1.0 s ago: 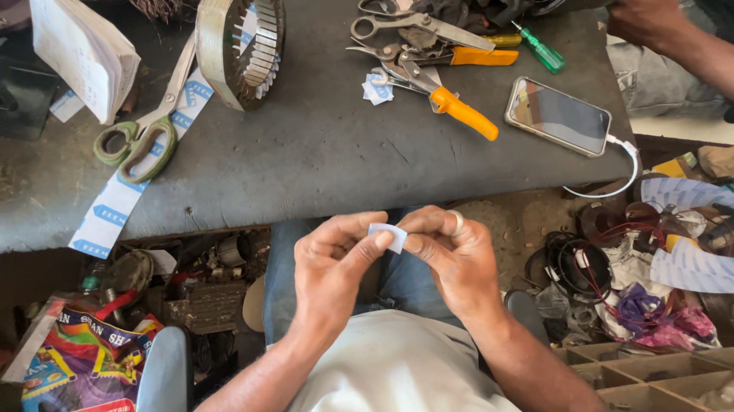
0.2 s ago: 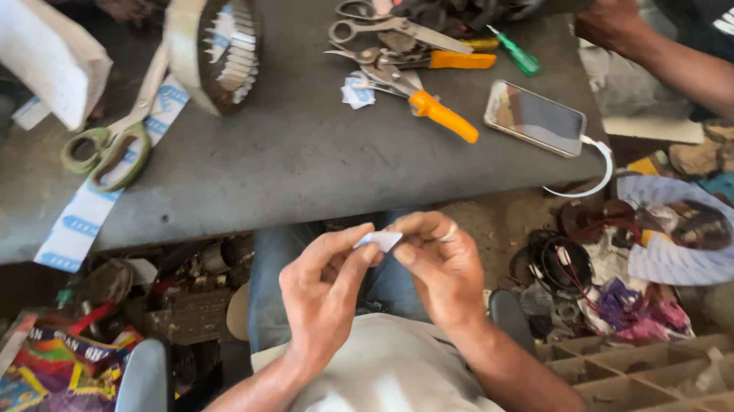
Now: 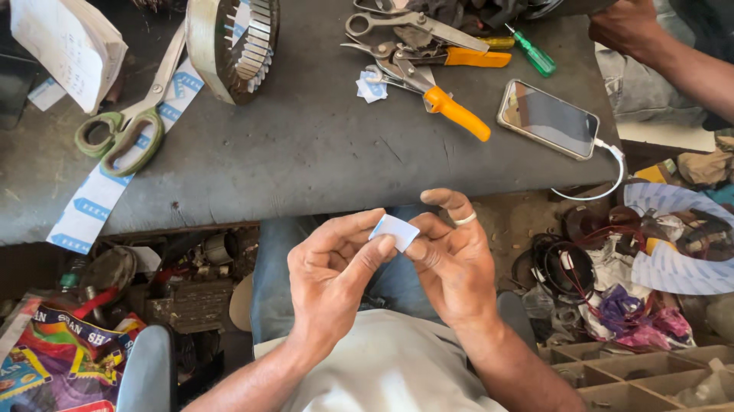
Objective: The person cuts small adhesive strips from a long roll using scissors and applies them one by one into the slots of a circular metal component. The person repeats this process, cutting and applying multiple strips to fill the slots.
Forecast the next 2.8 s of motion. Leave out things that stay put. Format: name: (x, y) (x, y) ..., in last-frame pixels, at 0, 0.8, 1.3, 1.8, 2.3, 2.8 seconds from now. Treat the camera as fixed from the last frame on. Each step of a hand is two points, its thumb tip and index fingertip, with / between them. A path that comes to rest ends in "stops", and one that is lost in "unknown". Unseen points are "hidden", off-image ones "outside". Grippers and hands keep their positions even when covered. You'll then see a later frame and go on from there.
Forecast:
small white and blue paper strip: (395, 231) (395, 239) (386, 241) (383, 221) (331, 84) (331, 84)
small white and blue paper strip: hidden hidden hidden hidden (378, 94) (360, 111)
left hand: (385, 244)/(379, 216) (389, 252)/(383, 232) (380, 246)/(376, 230) (377, 231)/(370, 211) (332, 100)/(309, 70) (337, 164)/(332, 141)
right hand: (415, 244)/(427, 194) (406, 242)/(430, 208) (402, 235)/(433, 205) (394, 232)/(419, 200) (383, 116)/(390, 89) (377, 125)/(373, 111)

